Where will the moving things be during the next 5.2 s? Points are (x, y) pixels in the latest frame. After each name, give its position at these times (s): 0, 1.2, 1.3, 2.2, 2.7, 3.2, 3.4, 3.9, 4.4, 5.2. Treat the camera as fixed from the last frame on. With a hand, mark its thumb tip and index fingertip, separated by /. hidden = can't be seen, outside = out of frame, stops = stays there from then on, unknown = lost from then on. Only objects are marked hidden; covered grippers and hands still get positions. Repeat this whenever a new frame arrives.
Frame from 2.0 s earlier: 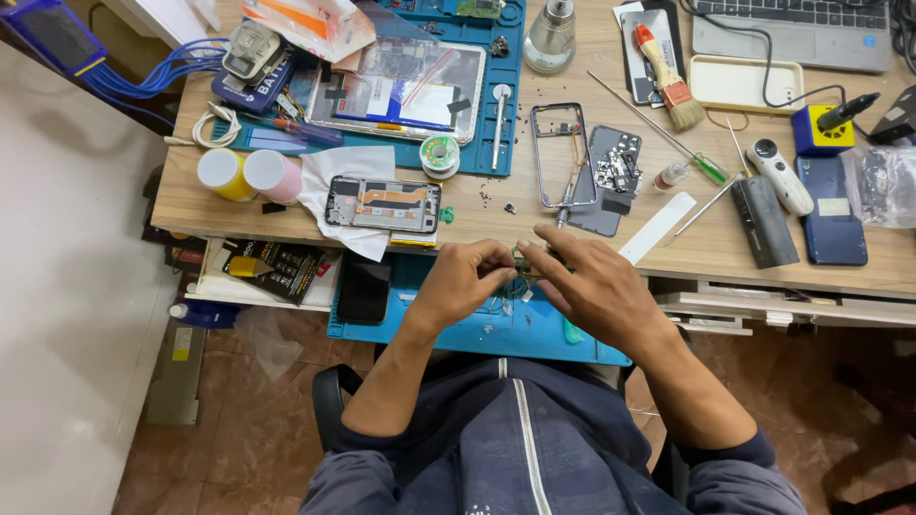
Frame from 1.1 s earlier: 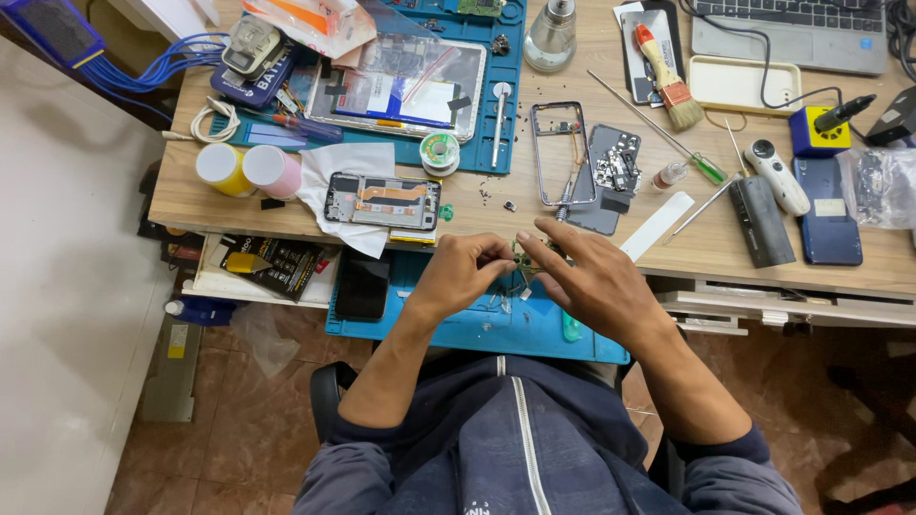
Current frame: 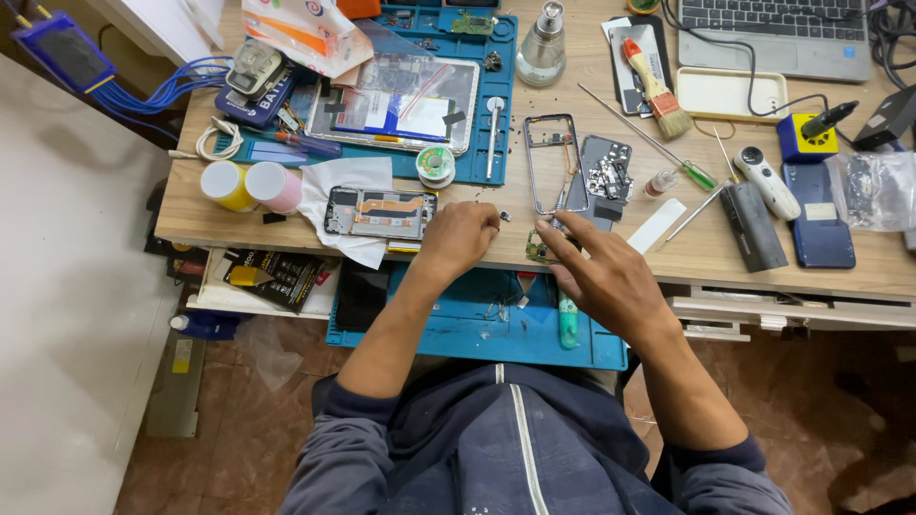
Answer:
green phone circuit board: (541, 248) (535, 283) (540, 291) (546, 293) (539, 286) (524, 276) (509, 283) (491, 285) stops
flat white plastic strip: (654, 229) (654, 229) (654, 229) (654, 229) (654, 229) (633, 242) (633, 248) (641, 243) stops
tiny black camera module: hidden hidden hidden hidden hidden hidden (531, 231) (509, 232) stops
left hand: (492, 230)/(497, 229) (531, 303)/(539, 256) (533, 308)/(543, 263) (534, 303)/(542, 267) (529, 295)/(535, 253) (516, 290)/(524, 247) (502, 301)/(511, 255) (488, 300)/(494, 252) (482, 301)/(490, 254) (490, 303)/(494, 253)
right hand: (557, 262)/(537, 225) (543, 272)/(546, 278) (543, 280)/(542, 286) (542, 282)/(540, 281) (541, 270)/(530, 276) (536, 253)/(527, 254) (544, 228)/(539, 228) (521, 232)/(516, 231) (519, 209)/(520, 205) (505, 216)/(509, 212)

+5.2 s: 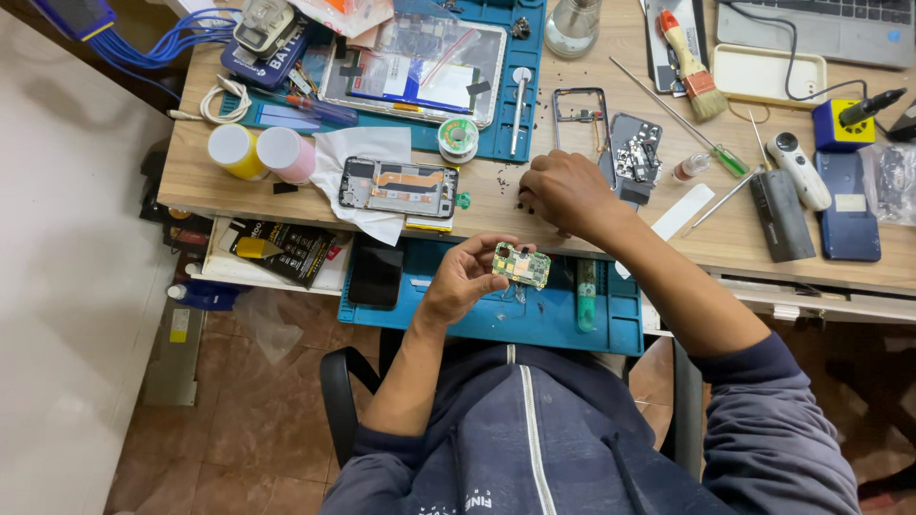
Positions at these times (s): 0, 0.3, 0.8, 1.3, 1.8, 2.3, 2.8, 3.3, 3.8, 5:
green phone circuit board: (521, 265) (521, 261) (539, 264) (547, 266) (550, 269) (557, 266) (559, 270) (558, 269) (558, 269) (531, 264)
left hand: (519, 284)/(522, 232) (515, 281)/(517, 231) (531, 282)/(529, 233) (544, 290)/(533, 240) (556, 294)/(542, 249) (566, 288)/(553, 251) (570, 292)/(557, 255) (571, 292)/(558, 254) (569, 291)/(556, 252) (543, 288)/(517, 246)
right hand: (527, 194)/(532, 190) (540, 224)/(537, 211) (556, 283)/(573, 229) (562, 292)/(580, 250) (568, 267)/(564, 257) (567, 266)/(565, 253) (565, 261)/(566, 258) (565, 260)/(566, 265) (563, 260)/(567, 261) (559, 211)/(575, 181)

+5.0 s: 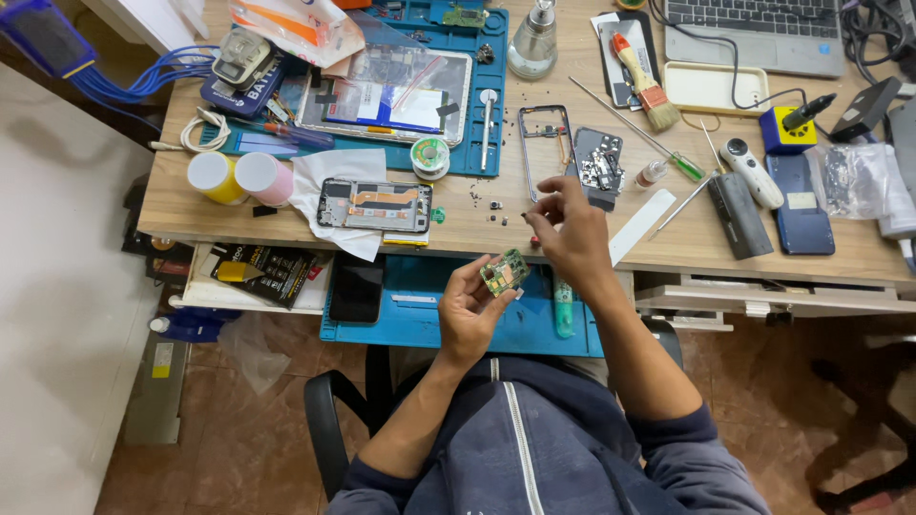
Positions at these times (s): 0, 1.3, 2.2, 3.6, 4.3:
green phone circuit board: (504, 272) (491, 268) (531, 288) (549, 267) (561, 267)
left hand: (516, 294)/(489, 256) (500, 290)/(473, 253) (529, 310)/(517, 259) (527, 280)/(522, 242) (541, 278)/(536, 241)
right hand: (527, 220)/(540, 191) (522, 206)/(524, 192) (552, 310)/(556, 270) (569, 287)/(580, 252) (578, 290)/(593, 252)

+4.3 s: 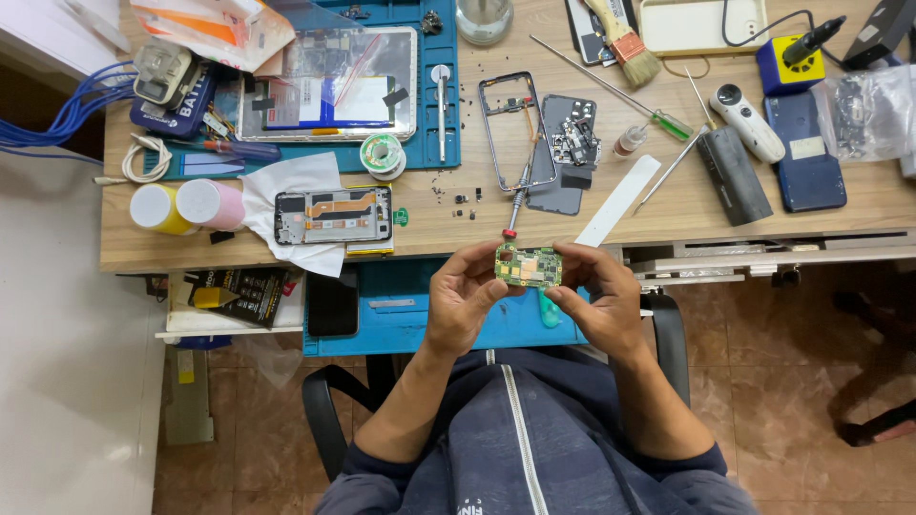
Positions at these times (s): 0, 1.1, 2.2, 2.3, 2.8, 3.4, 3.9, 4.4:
green phone circuit board: (528, 266) (513, 271) (513, 273) (512, 274) (512, 274) (509, 263) (495, 257) (490, 224)
left hand: (506, 283)/(499, 240) (490, 294)/(482, 250) (482, 273)/(487, 276) (482, 274)/(486, 283) (477, 269)/(482, 280) (476, 254)/(517, 229) (460, 254)/(500, 236) (457, 220)/(493, 203)
right hand: (549, 289)/(562, 245) (536, 293)/(557, 242) (543, 275)/(538, 274) (546, 275)/(539, 265) (549, 268)/(534, 250) (528, 266)/(521, 269) (697, 175)/(686, 152) (619, 153)/(641, 115)

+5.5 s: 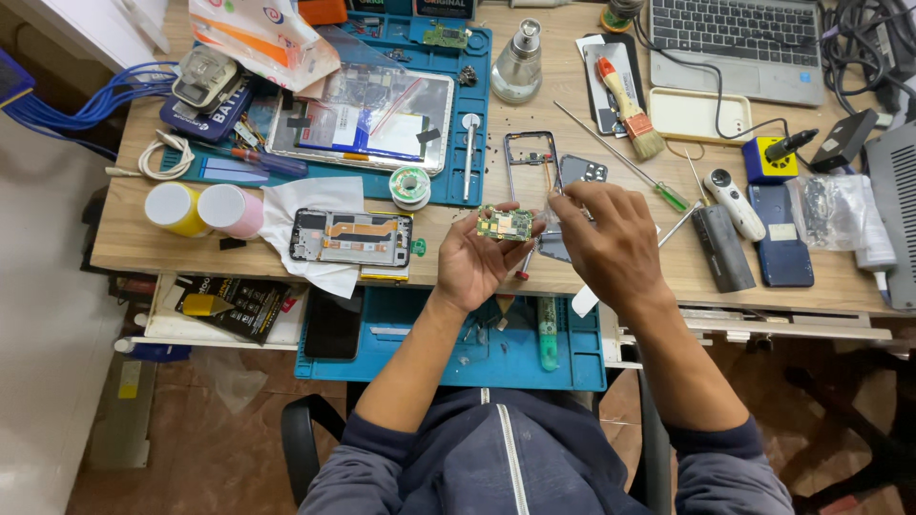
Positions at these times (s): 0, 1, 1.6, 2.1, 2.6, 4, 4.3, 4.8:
right hand: (568, 211)/(556, 198) (581, 211)/(551, 201) (577, 209)/(552, 202) (572, 209)/(549, 204) (562, 202)/(543, 203) (572, 217)/(551, 219) (567, 215)/(546, 217) (570, 204)/(553, 209)

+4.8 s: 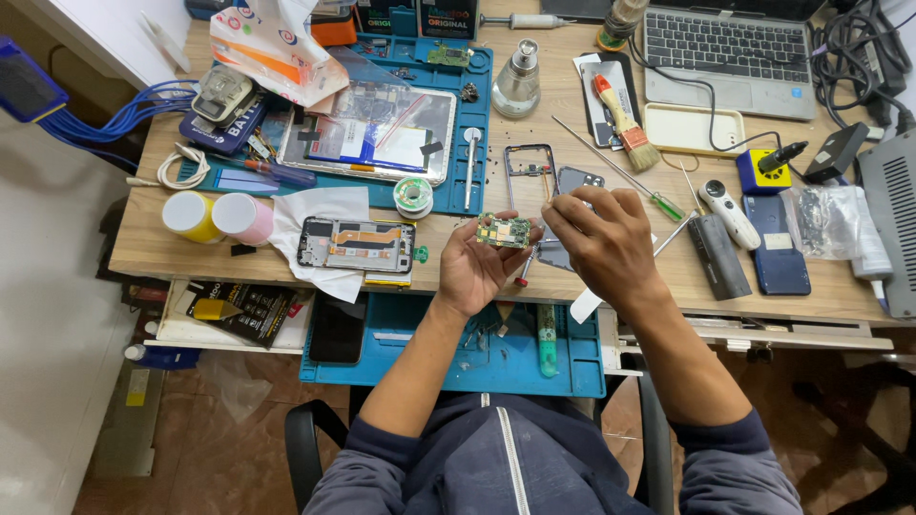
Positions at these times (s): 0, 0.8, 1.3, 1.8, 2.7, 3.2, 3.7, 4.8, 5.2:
small clear dropper bottle: hidden (705, 185) (576, 226) stops
paintbrush with red-tipped handle: (625, 123) (625, 123) (625, 123) (621, 107) (582, 197) (555, 216) stops
left hand: (474, 221)/(514, 211) (479, 223)/(515, 214) (476, 221)/(514, 213) (476, 220)/(515, 210) (475, 222)/(517, 212) (479, 223)/(490, 228) (480, 223)/(511, 217) (483, 221)/(501, 221) (485, 223)/(517, 220)
right hand: (566, 211)/(550, 216) (676, 200)/(700, 175) (647, 165)/(657, 152) (622, 129)/(628, 108) (554, 205)/(563, 189) (528, 228)/(542, 210) (529, 235)/(541, 222) (524, 222)/(542, 222) (533, 232)/(541, 225)

